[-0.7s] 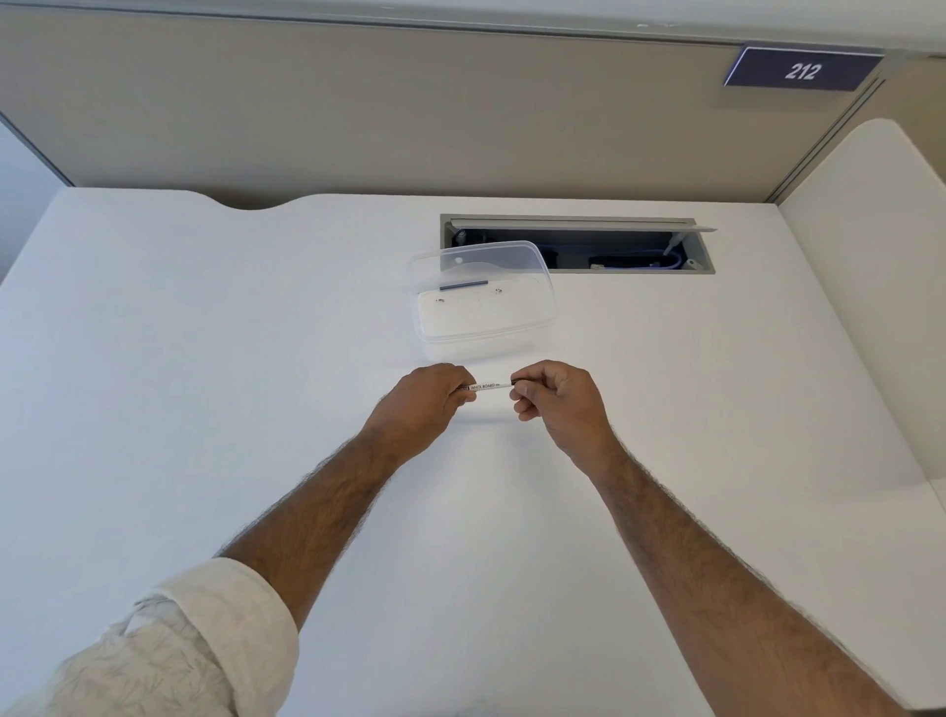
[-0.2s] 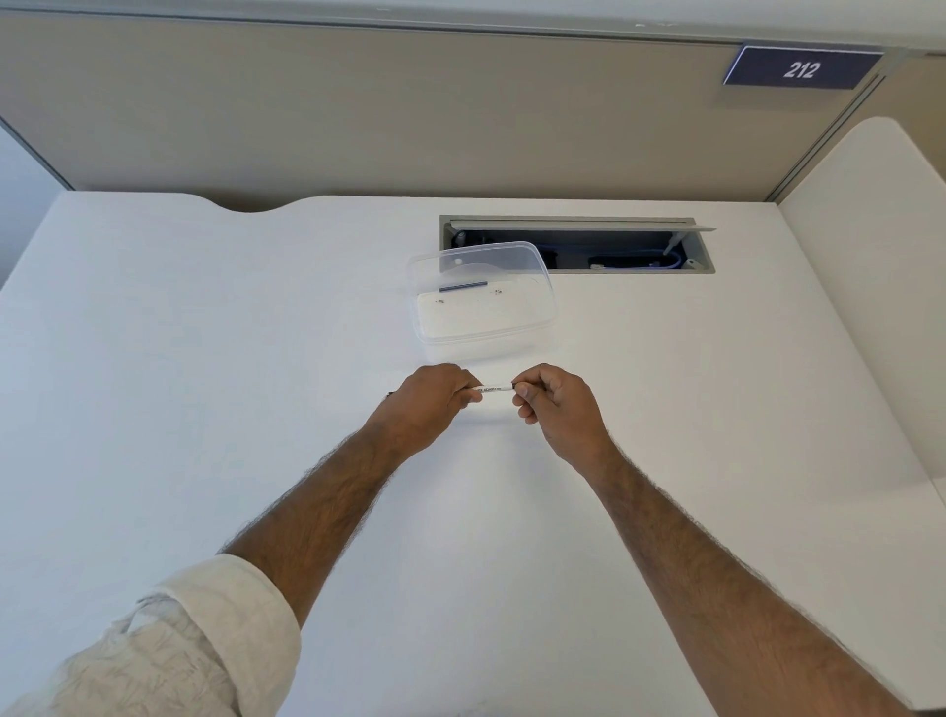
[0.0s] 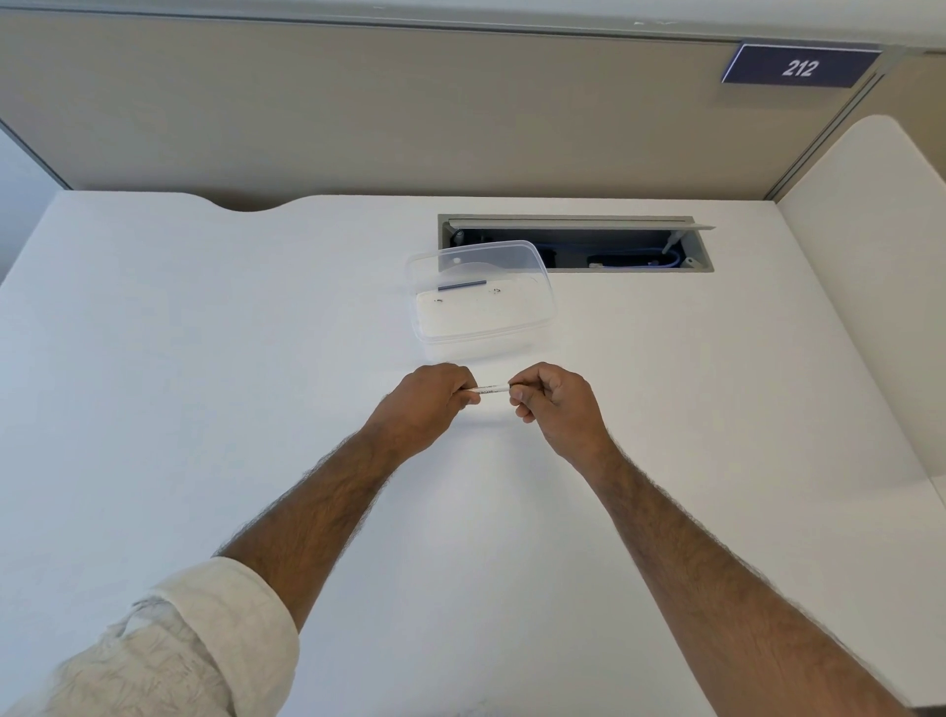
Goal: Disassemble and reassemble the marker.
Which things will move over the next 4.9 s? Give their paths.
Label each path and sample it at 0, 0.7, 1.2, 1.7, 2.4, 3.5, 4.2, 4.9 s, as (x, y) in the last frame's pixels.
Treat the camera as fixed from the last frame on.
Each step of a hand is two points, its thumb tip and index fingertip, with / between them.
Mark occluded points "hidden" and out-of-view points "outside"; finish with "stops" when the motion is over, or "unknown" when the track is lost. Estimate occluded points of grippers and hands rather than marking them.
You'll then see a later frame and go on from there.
left hand: (469, 390)/(469, 402) (471, 388)/(471, 395) (475, 384)/(479, 392) (484, 391)/(480, 405) (487, 391)/(481, 400) (483, 391)/(477, 394) (469, 386)/(479, 402) (481, 374)/(481, 385)
right hand: (522, 393)/(515, 394) (519, 392)/(511, 398) (521, 387)/(515, 396) (519, 383)/(516, 403) (519, 383)/(519, 401) (520, 372)/(528, 406) (522, 387)/(519, 398) (524, 376)/(521, 404)

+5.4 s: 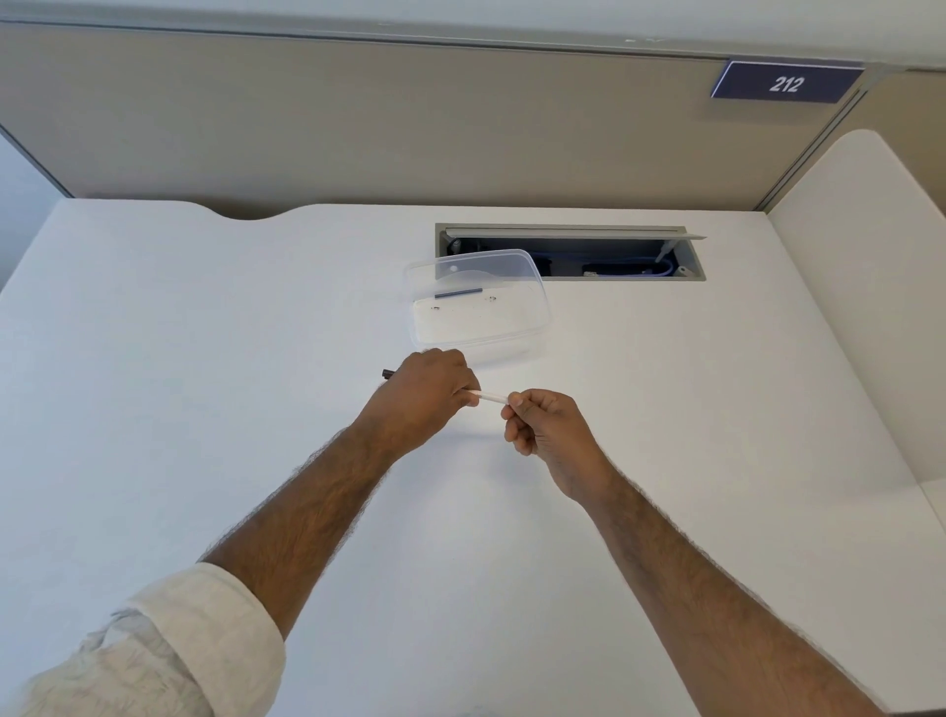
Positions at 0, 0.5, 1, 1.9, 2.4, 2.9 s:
white marker with black cap: (460, 390) (462, 398) (492, 428) stops
left hand: (475, 392)/(476, 390) (436, 380)/(444, 392) (492, 400)/(484, 415) (478, 417)/(489, 420) (475, 419)/(489, 423) (469, 414)/(474, 426)
right hand: (513, 398)/(505, 420) (516, 427)/(502, 447) (497, 425)/(496, 423) stops

